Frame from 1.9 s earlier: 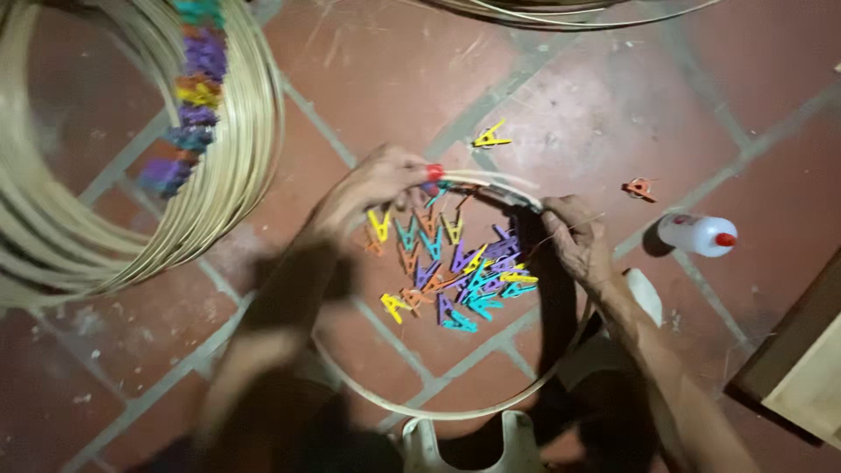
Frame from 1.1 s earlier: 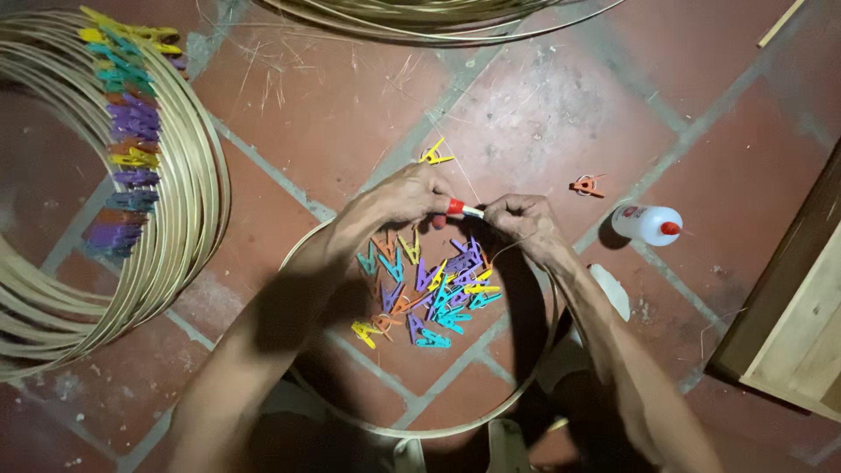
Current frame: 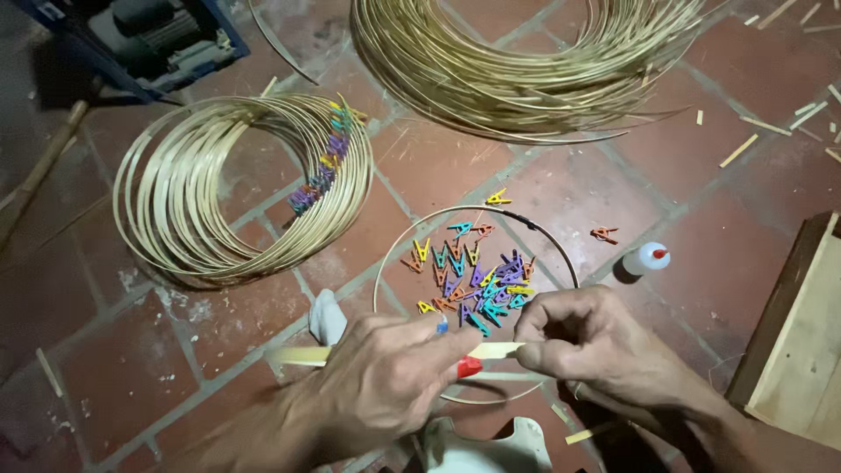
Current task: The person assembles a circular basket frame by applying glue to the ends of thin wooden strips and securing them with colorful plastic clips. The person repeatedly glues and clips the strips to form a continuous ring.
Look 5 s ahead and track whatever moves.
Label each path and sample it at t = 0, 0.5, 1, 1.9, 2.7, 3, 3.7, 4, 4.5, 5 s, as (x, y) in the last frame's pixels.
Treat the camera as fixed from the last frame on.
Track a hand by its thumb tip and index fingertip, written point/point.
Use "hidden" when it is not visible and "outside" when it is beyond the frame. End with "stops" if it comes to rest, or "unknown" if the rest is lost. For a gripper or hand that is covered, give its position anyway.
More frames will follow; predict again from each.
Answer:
thin wooden strip: (473, 360) (477, 214) (408, 239) (413, 253) (411, 249) (423, 247) (415, 230) (433, 245) (421, 254) (430, 249)
white glue bottle with red cap: (645, 259) (645, 259) (646, 252) (535, 286) (517, 279) (599, 238) (664, 253) stops
orange plastic clip: (603, 235) (603, 235) (603, 235) (603, 235) (603, 235) (599, 236) (590, 239) (585, 240) (464, 332) (448, 331)
left hand: (458, 365)/(475, 333) (449, 336)/(460, 318) (427, 326)/(421, 303) (440, 346)/(433, 301) (435, 344)/(429, 298) (460, 332)/(453, 291) (505, 317)/(503, 289) (444, 335)/(440, 308) (429, 364)/(434, 330) (424, 375)/(431, 346)
right hand: (519, 352)/(527, 361) (492, 286)/(486, 274) (628, 267)/(670, 251) (569, 333)/(524, 247) (535, 329)/(502, 246) (593, 263)/(610, 219) (610, 260)/(611, 236) (587, 246)/(582, 235) (494, 348)/(481, 327) (482, 351)/(464, 321)

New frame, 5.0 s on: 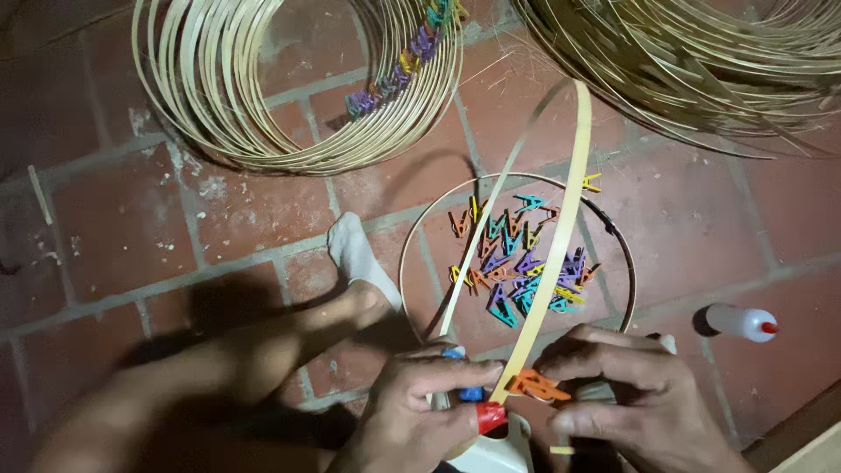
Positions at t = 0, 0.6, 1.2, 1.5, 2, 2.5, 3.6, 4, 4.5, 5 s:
thin wooden strip: (532, 263) (529, 247) (549, 292) (557, 305) (567, 309) (355, 86) (270, 45) hidden hidden hidden
thin wooden strip: hidden hidden hidden hidden hidden hidden (599, 102) (472, 279) (424, 380) (475, 403)
orange plastic clip: (536, 386) (525, 378) (569, 449) (577, 465) (590, 460) (400, 219) hidden hidden hidden hidden
yellow plastic clip: (590, 183) (567, 238) (509, 378) (496, 391) (514, 386) (237, 176) (319, 117) (326, 121) stops
left hand: (482, 415)/(497, 381) (461, 396)/(465, 370) (508, 442)/(513, 414) (508, 451)/(511, 427) (505, 441)/(512, 417) (328, 263)/(335, 225) (310, 136)/(306, 130) (434, 129)/(437, 135) (381, 153)/(383, 141) (398, 174)/(402, 161)
right hand: (569, 424)/(553, 375) (597, 169)/(610, 183) (549, 391)/(503, 352) (528, 411)/(479, 366) (529, 411)/(490, 357) (728, 169)/(717, 177) (744, 154)/(748, 160) (706, 270)/(704, 265) (638, 289)/(651, 276) (649, 291)/(652, 275)

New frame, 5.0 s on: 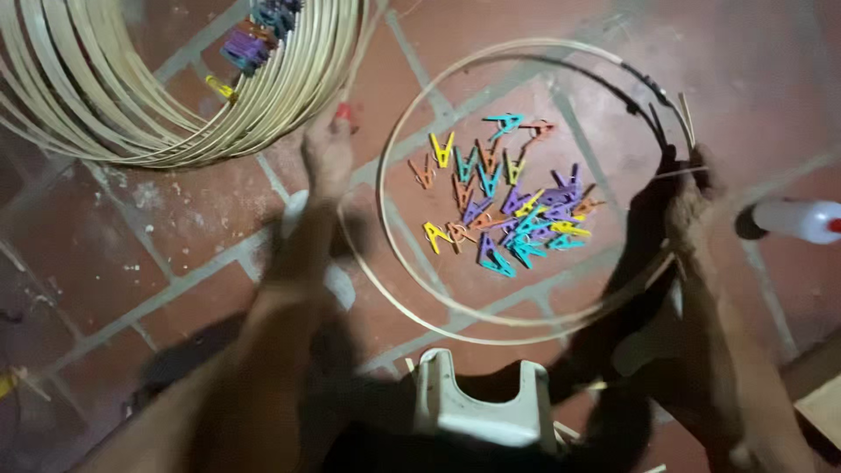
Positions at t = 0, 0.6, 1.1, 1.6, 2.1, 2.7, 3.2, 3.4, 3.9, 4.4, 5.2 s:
thin wooden strip: (486, 342) (504, 343) (514, 328) (488, 333) (485, 308) (488, 324) (521, 407) (547, 449) (555, 409) (397, 271) (357, 273)
white glue bottle with red cap: (796, 219) (796, 219) (796, 219) (796, 219) (796, 219) (796, 219) (796, 219) (796, 219) (796, 219) (788, 213) (775, 202)
left hand: (344, 113)/(346, 95) (416, 120)/(425, 108) (374, 93)/(383, 82) (452, 102)/(461, 108) (596, 108)/(594, 120) (608, 56)/(610, 64) (569, 274)/(594, 262) (552, 451)/(582, 423) outside (425, 345)/(431, 325) (378, 384)/(386, 324)
right hand: (681, 175)/(684, 155) (647, 157)/(644, 148) (675, 160)/(673, 157) (635, 147)/(635, 135) (627, 140)/(621, 135) (661, 122)/(653, 123) (652, 306)/(659, 313) (617, 394)/(626, 400) outside (790, 236)/(788, 234) (744, 182)/(790, 177)

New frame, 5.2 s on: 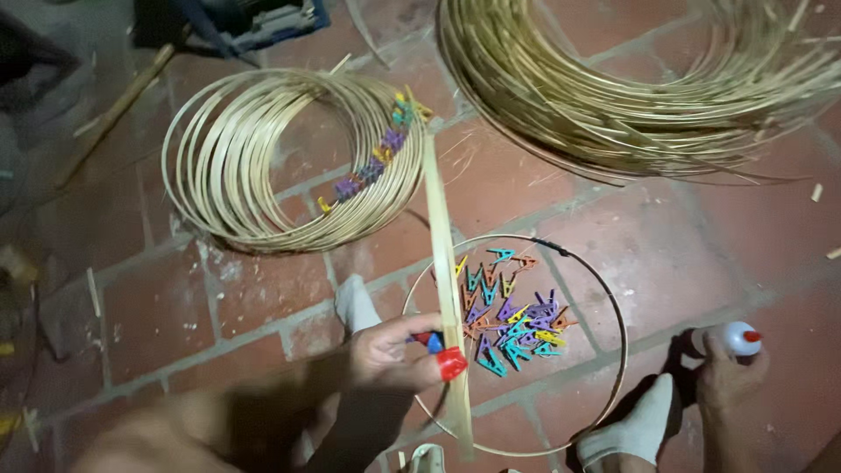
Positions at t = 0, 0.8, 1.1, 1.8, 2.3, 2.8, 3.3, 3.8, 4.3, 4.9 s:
thin wooden strip: (448, 289) (478, 308) (479, 314) (472, 322) (442, 304) (457, 317) (456, 322) (443, 305) (473, 290) (477, 330)
white glue bottle with red cap: (729, 340) (626, 408) (625, 412) (630, 360) (715, 349) stops
teal plastic clip: (491, 361) (491, 361) (491, 361) (491, 361) (491, 361) (518, 360) (484, 377) (464, 368) (460, 370) (482, 456)
teal plastic clip: (501, 255) (501, 255) (501, 255) (501, 255) (501, 255) (501, 255) (501, 255) (501, 255) (492, 291) (468, 391)
left hand: (450, 364)/(457, 330) (490, 423)/(493, 370) (491, 426)/(499, 373) (478, 411)/(484, 367) (437, 406)/(435, 384) (449, 396)/(447, 365) (464, 409)/(470, 382) (435, 414)/(438, 385) (425, 409)/(427, 388) (454, 453)/(453, 434)
right hand: (707, 328)/(741, 329) (633, 463)/(618, 367) (659, 468)/(620, 380) (628, 395)/(650, 312) (703, 363)/(736, 363) (502, 361)/(515, 351) (520, 389)/(519, 363) (544, 329)/(548, 306) (533, 266)/(527, 257) (485, 405)/(467, 371)

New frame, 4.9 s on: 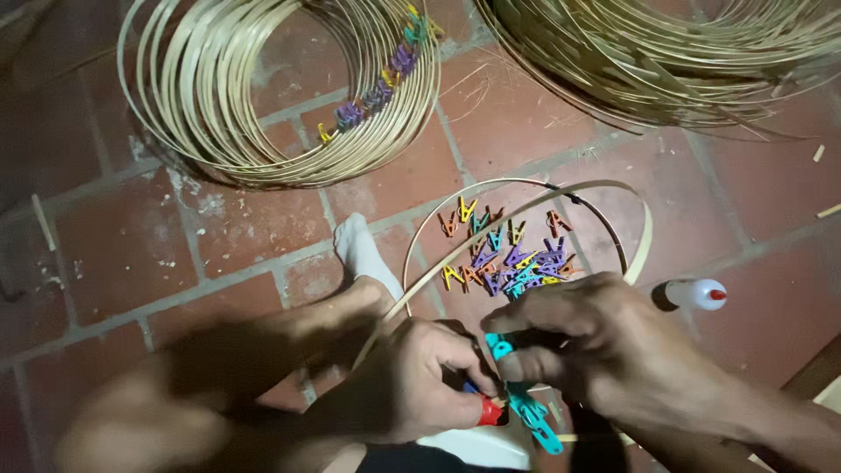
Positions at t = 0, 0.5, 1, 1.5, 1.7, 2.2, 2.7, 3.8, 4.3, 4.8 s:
thin wooden strip: (513, 282) (493, 282) (89, 4) (226, 57) (253, 62) hidden hidden hidden hidden hidden
thin wooden strip: hidden hidden hidden hidden hidden (537, 73) (490, 279) (498, 412) (504, 414) (491, 377)
teal plastic clip: (534, 420) (479, 375) (269, 103) (319, 126) stops
teal plastic clip: (499, 347) (417, 297) (261, 102) (312, 125) (314, 121) (321, 122) stops
left hand: (489, 413)/(484, 392) (423, 369)/(429, 348) (260, 126)/(265, 121) (319, 147)/(322, 142) (313, 145)/(316, 140) (414, 203)/(414, 207) (413, 100)/(436, 105) (410, 187)/(410, 172) (445, 214)/(451, 211) (552, 203)/(550, 213)
right hand: (525, 364)/(502, 326) (607, 267)/(614, 203) (643, 225)/(635, 228) (658, 219)/(650, 222) (696, 178)/(689, 181) (642, 119)/(636, 119) (679, 245)/(680, 242) (648, 286)/(647, 282) (619, 254)/(619, 248) (597, 240)/(596, 232)

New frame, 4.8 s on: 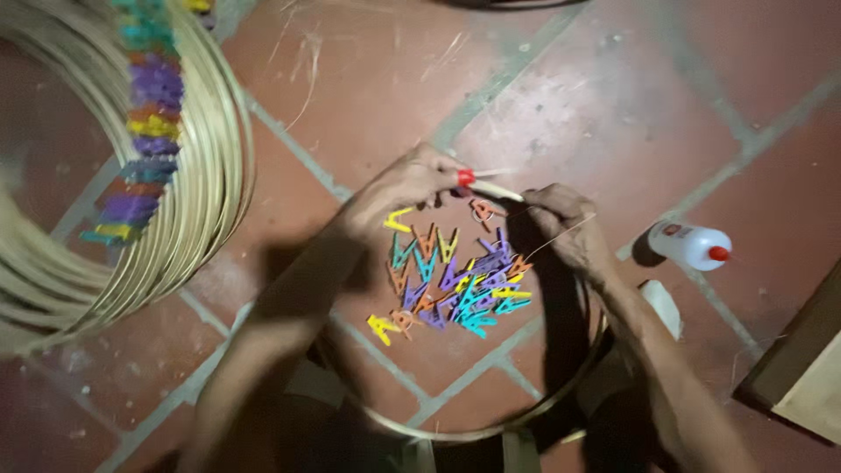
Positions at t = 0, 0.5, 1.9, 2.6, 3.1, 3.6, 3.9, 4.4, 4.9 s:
thin wooden strip: (460, 436) (446, 421) outside outside outside outside outside outside outside
white glue bottle with red cap: (689, 244) (689, 244) (689, 244) (689, 244) (668, 222) (687, 285) outside outside outside
left hand: (462, 177)/(466, 186) (499, 195)/(493, 203) outside outside outside outside outside outside outside
right hand: (534, 210)/(529, 197) (518, 201)/(512, 204) outside (734, 413)/(810, 376) (644, 229)/(691, 204) (655, 326)/(696, 274) outside outside outside

